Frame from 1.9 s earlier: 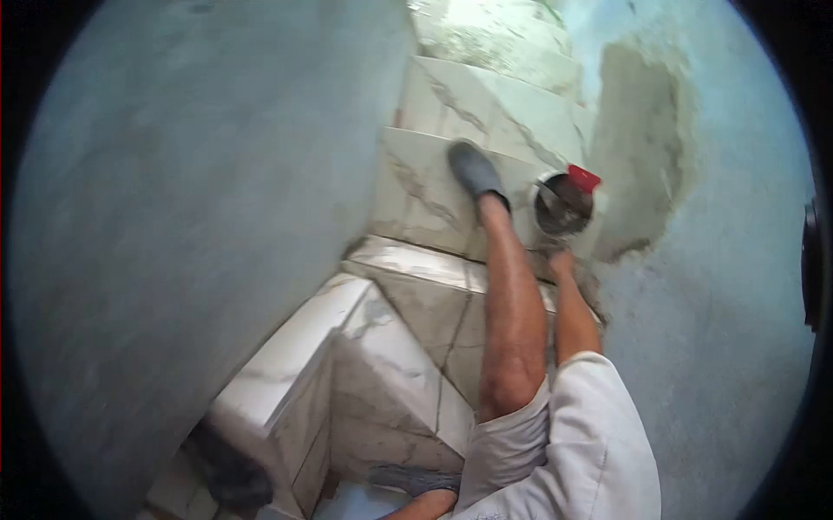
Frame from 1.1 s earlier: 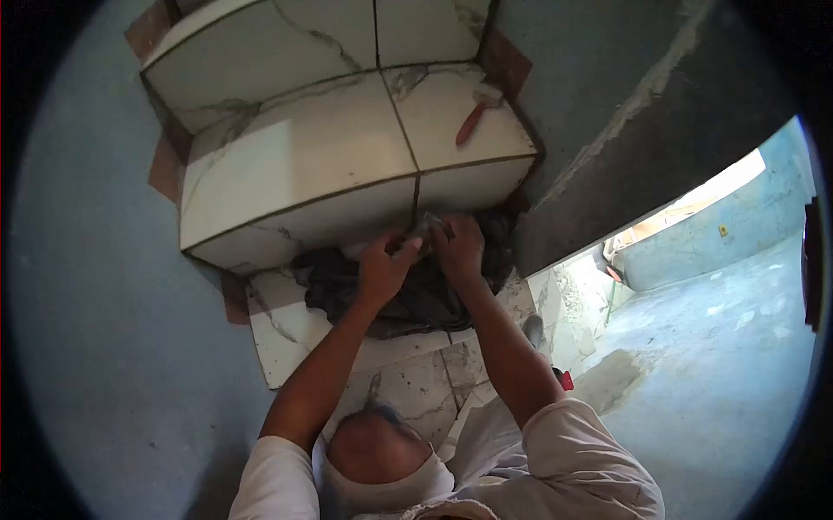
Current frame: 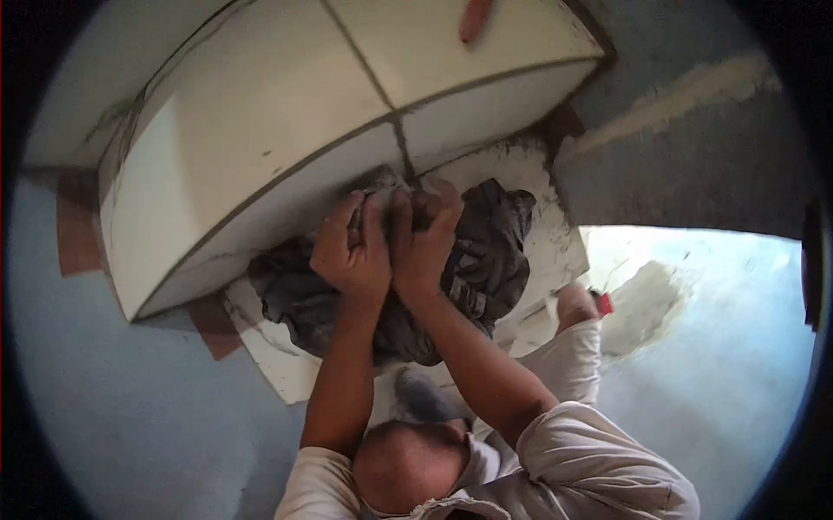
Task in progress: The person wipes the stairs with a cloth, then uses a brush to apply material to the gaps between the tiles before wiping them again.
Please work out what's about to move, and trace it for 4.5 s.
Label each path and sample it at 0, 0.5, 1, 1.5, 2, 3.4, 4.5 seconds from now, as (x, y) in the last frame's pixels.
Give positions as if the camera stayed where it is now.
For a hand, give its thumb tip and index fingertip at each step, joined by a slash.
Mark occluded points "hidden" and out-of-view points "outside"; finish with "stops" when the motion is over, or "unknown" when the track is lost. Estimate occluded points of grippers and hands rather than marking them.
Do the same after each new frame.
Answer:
small grey wiping rag: (383, 186) (384, 155) (382, 165) (376, 174) (384, 178) hidden (380, 183)
left hand: (368, 196)/(359, 194) (372, 170)/(368, 158) (367, 171)/(363, 165) (374, 175)/(371, 170) (381, 180)/(376, 175) (265, 120)/(243, 90) (281, 128)/(244, 86)
right hand: (395, 201)/(413, 188) (350, 197)/(394, 149) (363, 191)/(407, 150) (362, 197)/(390, 157) (366, 197)/(393, 160) unknown

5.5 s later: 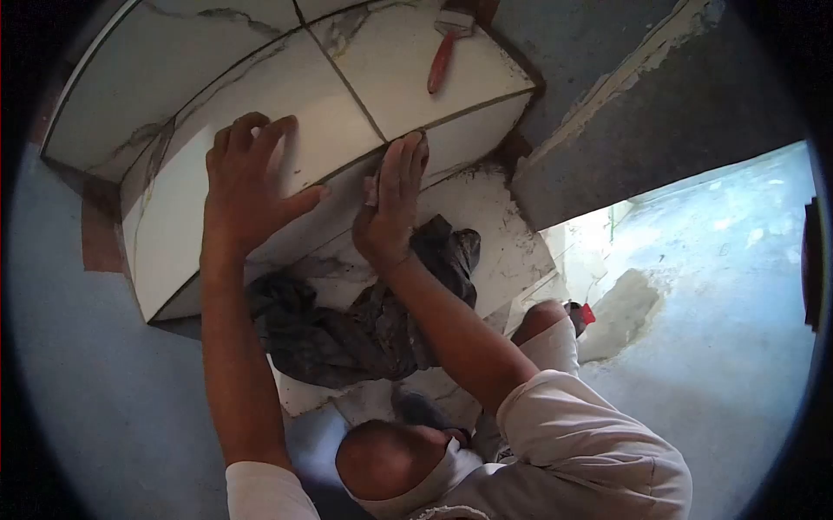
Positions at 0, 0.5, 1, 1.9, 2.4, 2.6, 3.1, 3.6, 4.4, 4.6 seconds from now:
small grey wiping rag: (388, 175) (419, 162) (424, 151) (414, 162) (419, 191) (440, 223) (422, 210) (376, 186) (394, 173) (405, 191)
left hand: (312, 189)/(287, 119) (308, 195)/(290, 118) (302, 192)/(281, 125) (295, 190)/(276, 127) (297, 193)/(276, 133) (296, 192)/(275, 132) (300, 190)/(277, 130) (301, 187)/(285, 128) (307, 188)/(296, 125) (307, 187)/(295, 126)
right hand: (388, 174)/(417, 134) (393, 179)/(404, 139) (399, 183)/(397, 137) (394, 191)/(376, 169) (409, 216)/(387, 194) (435, 232)/(418, 203) (420, 228)/(407, 205) (338, 192)/(396, 178) (361, 183)/(399, 178) (380, 173)/(405, 182)

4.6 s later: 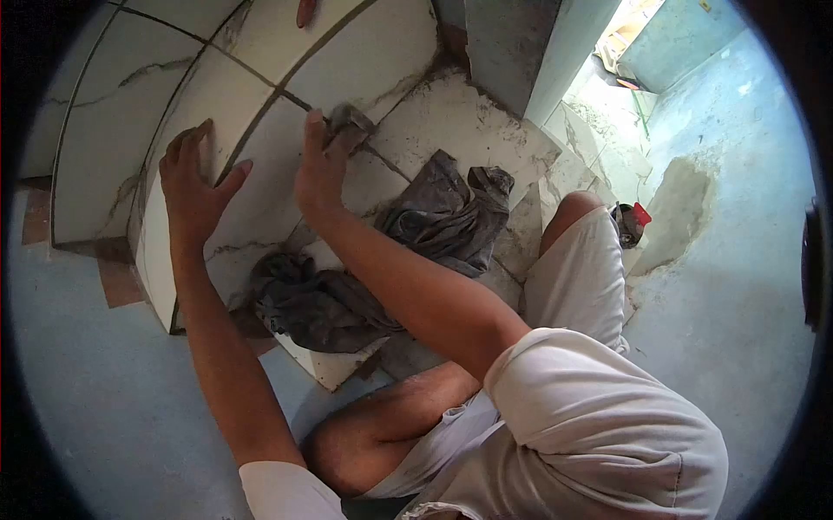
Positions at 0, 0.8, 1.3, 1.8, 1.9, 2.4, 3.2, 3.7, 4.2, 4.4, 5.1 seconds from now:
small grey wiping rag: (346, 126) (352, 125) (371, 141) (341, 130) (311, 104) (357, 101) (229, 129) (190, 209) (204, 148) (173, 292) (203, 165)
left hand: (241, 161)/(208, 118) (241, 162)/(208, 117) (240, 162)/(203, 123) (234, 162)/(197, 124) (236, 164)/(199, 126) (224, 163)/(193, 125) (67, 253)/(77, 222) (54, 255)/(60, 226) (38, 305)/(45, 273) (28, 299)/(37, 259) (51, 271)/(56, 245)
right hand: (301, 119)/(352, 120) (321, 109)/(362, 122) (363, 119)/(374, 126) (331, 154)/(327, 115) (312, 146)/(315, 104) (303, 105)/(351, 79) (242, 186)/(217, 145) (215, 195)/(189, 172) (210, 225)/(182, 181) (184, 320)/(151, 283) (208, 190)/(206, 154)

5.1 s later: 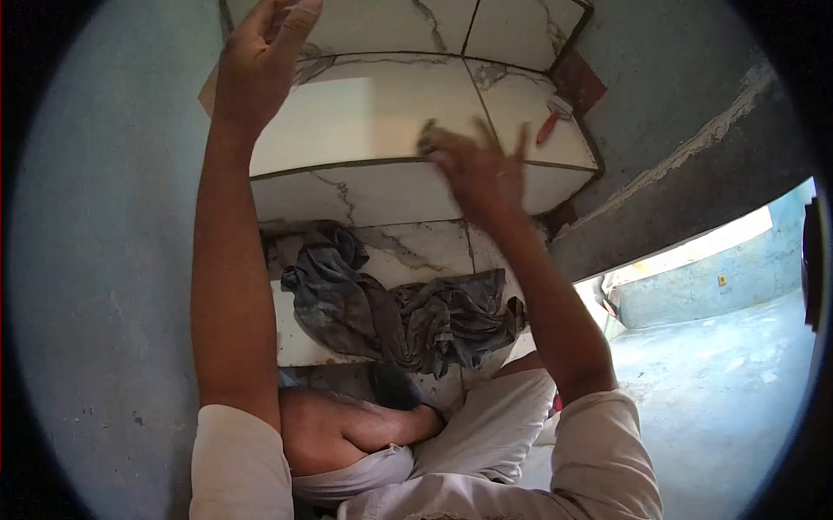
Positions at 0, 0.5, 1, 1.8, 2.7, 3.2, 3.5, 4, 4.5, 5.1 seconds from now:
small grey wiping rag: (433, 140) (414, 150) (585, 155) (584, 153) (570, 218) (562, 216) (540, 198) (353, 257) (364, 263) (364, 263)
left hand: (308, 3)/outside (345, 16)/(327, 5) (343, 28)/(334, 18) (330, 12)/(324, 9) (344, 27)/(335, 19) (352, 27)/(341, 20) (399, 71)/(397, 49) (481, 176)/(488, 147) (478, 192)/(478, 171) (463, 178)/(468, 157)
right hand: (425, 159)/(435, 135) (428, 177)/(436, 142) (558, 169)/(563, 152) (567, 167)/(576, 158) (557, 200)/(569, 192) (556, 201)/(566, 197) (529, 210)/(523, 207) (366, 261)/(378, 241) (520, 256)/(540, 243) (532, 229)/(549, 214)

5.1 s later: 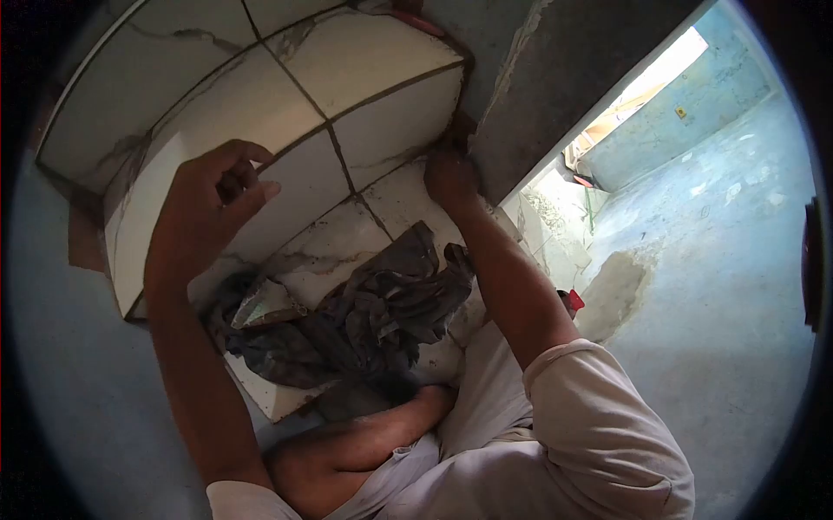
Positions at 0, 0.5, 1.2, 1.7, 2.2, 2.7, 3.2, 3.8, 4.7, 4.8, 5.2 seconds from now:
left hand: (266, 188)/(262, 159) (249, 178)/(242, 151) (241, 176)/(232, 146) (224, 177)/(221, 148) (224, 174)/(221, 150) (219, 177)/(218, 150) (220, 174)/(217, 150) (217, 174)/(213, 149) (200, 166)/(195, 141) (202, 165)/(197, 141) (208, 165)/(203, 140)
right hand: (438, 158)/(449, 133) (438, 166)/(443, 158) (438, 164)/(443, 153) (445, 169)/(448, 160) (445, 175)/(446, 155) (442, 178)/(446, 167) (419, 178)/(436, 157) (429, 161)/(438, 145) (411, 166)/(417, 159) (407, 173)/(412, 166) (395, 175)/(399, 172)

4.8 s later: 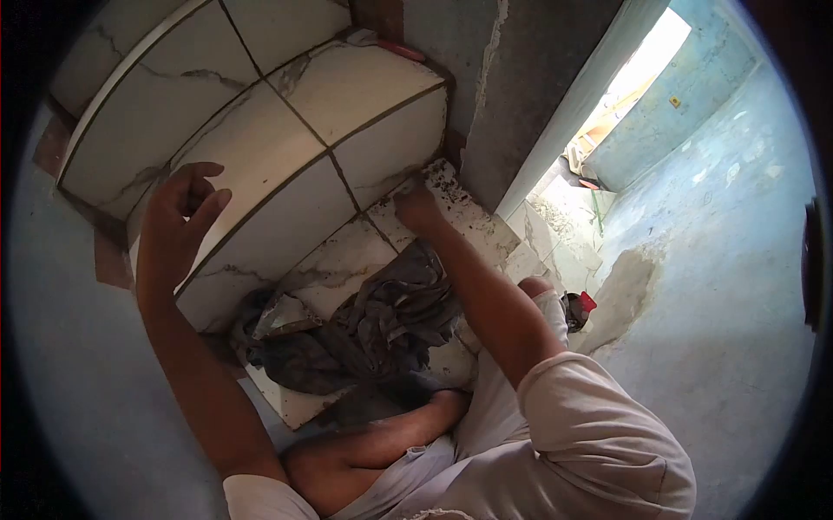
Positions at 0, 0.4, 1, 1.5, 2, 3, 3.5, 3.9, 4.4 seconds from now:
red-handled paintbrush: (387, 45) (387, 45) (387, 45) (373, 39) (292, 65) (400, 42) (358, 13) (360, 26) (340, 24)
left hand: (224, 190)/(217, 170) (228, 190)/(222, 170) (208, 198)/(194, 205) (206, 182)/(191, 176) (185, 215)/(163, 218) (179, 204)/(152, 225) stops
right hand: (407, 190)/(412, 184) (397, 193)/(400, 190) (397, 222)/(397, 189) (372, 73)/(375, 58) (320, 52)/(315, 47) (404, 30)/(412, 34) (360, 5)/(369, 7) outside/(369, 3) (337, 8)/(351, 9)

